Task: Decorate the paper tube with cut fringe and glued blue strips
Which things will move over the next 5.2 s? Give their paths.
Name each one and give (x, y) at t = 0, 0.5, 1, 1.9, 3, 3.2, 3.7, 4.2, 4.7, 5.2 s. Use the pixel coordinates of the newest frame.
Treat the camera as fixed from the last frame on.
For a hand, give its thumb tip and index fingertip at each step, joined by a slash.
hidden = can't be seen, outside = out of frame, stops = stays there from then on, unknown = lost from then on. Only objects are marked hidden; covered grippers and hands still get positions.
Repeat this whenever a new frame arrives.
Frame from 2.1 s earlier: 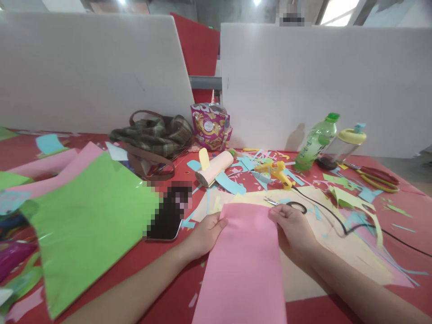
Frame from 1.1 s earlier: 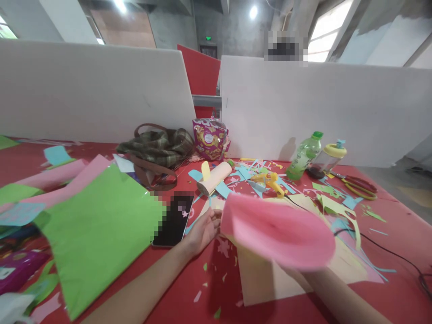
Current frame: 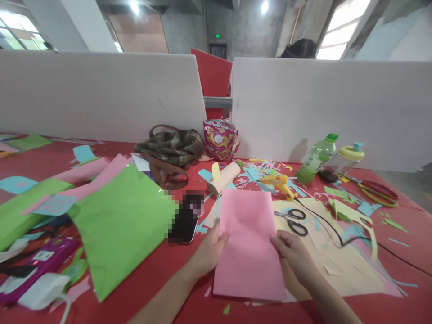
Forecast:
pink paper sheet: (248, 243) (251, 254) (249, 261) (247, 271) (266, 246) (279, 247) (268, 274) (262, 272) (257, 274) (253, 266)
left hand: (231, 234)/(232, 221) (237, 241)/(241, 231) (236, 235)/(238, 229) (237, 241)/(242, 246) (243, 259)/(246, 249) (238, 246)/(249, 244) (229, 235)/(228, 248) (221, 227)/(219, 238) (243, 233)/(246, 234) (248, 227)/(247, 237)
right hand: (270, 238)/(272, 246) (273, 234)/(271, 239) (270, 236)/(268, 243) (275, 226)/(279, 237) (263, 194)/(263, 202) (253, 212)/(257, 219) (241, 236)/(235, 241) (268, 228)/(265, 236) (268, 235)/(262, 241) (286, 230)/(282, 237)

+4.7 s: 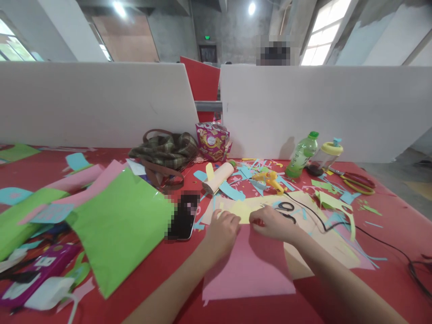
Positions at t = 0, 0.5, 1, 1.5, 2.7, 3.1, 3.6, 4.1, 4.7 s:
pink paper sheet: (250, 261) (246, 253) (249, 254) (257, 255) (251, 245) (242, 240) (251, 248) (252, 251) (252, 246)
left hand: (236, 226)/(239, 227) (240, 220)/(240, 230) (246, 220)/(245, 231) (243, 222)/(239, 231) (237, 217)/(243, 223) (227, 215)/(234, 221) (237, 218)/(241, 222) (240, 220)/(237, 227) (236, 216)/(239, 216)
right hand: (259, 226)/(254, 231) (274, 220)/(271, 227) (267, 222)/(262, 220) (269, 220)/(266, 228) (256, 217)/(258, 224) (274, 216)/(272, 222) (259, 218)/(256, 218) (258, 220)/(257, 227) (260, 217)/(257, 223)

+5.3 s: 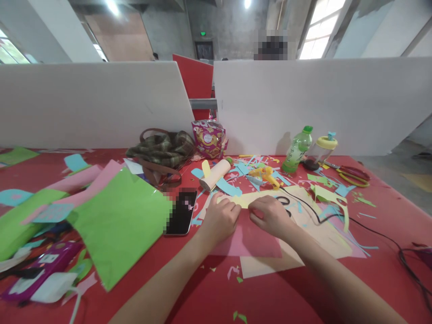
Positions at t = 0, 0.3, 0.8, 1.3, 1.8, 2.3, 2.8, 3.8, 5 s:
pink paper sheet: (243, 236) (235, 229) (239, 223) (250, 253) (257, 237) (256, 228) (271, 218) (276, 233) (273, 246)
pink paper half sheet: hidden hidden hidden hidden hidden hidden hidden (219, 243) (218, 255)
left hand: (235, 211)/(236, 217) (227, 206)/(229, 211) (219, 199)/(220, 201) (234, 205)/(233, 210) (224, 197)/(225, 203) (216, 197)/(218, 199) (260, 240)/(254, 204) (202, 223)/(198, 201) (239, 225)/(239, 208)
right hand: (253, 211)/(250, 215) (272, 207)/(268, 212) (270, 208)/(267, 209) (268, 206)/(266, 211) (267, 217)/(266, 222) (276, 213)/(272, 214) (276, 206)/(269, 201) (281, 208)/(279, 208) (276, 204)/(278, 211)

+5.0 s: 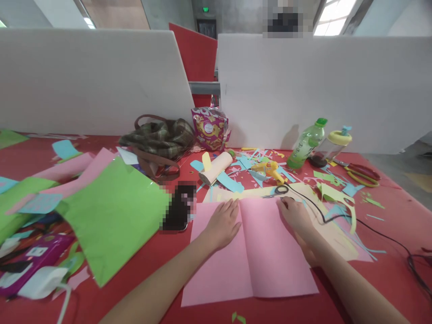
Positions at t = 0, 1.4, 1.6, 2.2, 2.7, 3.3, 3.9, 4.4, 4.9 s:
pink paper sheet: (275, 246) (278, 249) (278, 250) (273, 235) (275, 238) (273, 231) (276, 233) (271, 229) (274, 231)
pink paper half sheet: (217, 252) (218, 254) (218, 254) (220, 248) (221, 248) (220, 245) stops
left hand: (240, 223)/(240, 205) (240, 225)/(240, 206) (239, 224)/(240, 206) (238, 231)/(239, 209) (245, 239)/(238, 209) (245, 237)/(238, 213) (249, 262)/(240, 215) (252, 272)/(244, 224) unknown
right hand: (280, 202)/(281, 209) (283, 212)/(285, 221) (284, 213)/(291, 223) (283, 210)/(286, 215) (285, 214)/(290, 224) (289, 218)/(295, 227) (290, 222)/(295, 231) (294, 232)/(302, 241) (298, 237)/(305, 247)

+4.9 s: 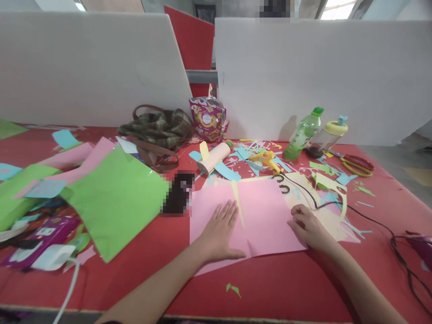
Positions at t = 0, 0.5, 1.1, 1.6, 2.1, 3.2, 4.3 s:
pink paper sheet: (268, 216) (273, 218) (275, 211) (257, 215) (239, 218) (239, 225) (243, 229)
right hand: (290, 221)/(296, 229) (300, 233)/(312, 243) (311, 203)/(305, 199) (304, 192)/(280, 183) (254, 222)/(250, 199) (246, 228)/(254, 199) (248, 228)/(248, 206)

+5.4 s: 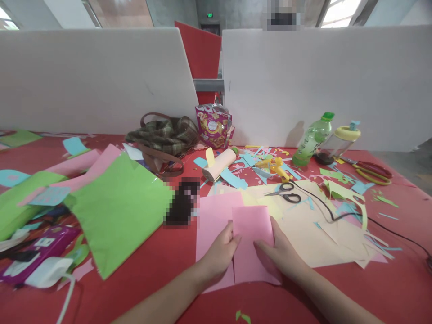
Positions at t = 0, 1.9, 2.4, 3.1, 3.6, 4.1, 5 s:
pink paper sheet: (254, 244) (256, 243) (253, 240) (252, 250) (253, 254) (252, 254) (247, 239)
right hand: (261, 242)/(258, 217) (261, 241)/(259, 218) (263, 235)/(259, 228) (266, 227)/(269, 235) (273, 220)/(276, 234) (278, 221)/(272, 212) (258, 245)/(258, 254)

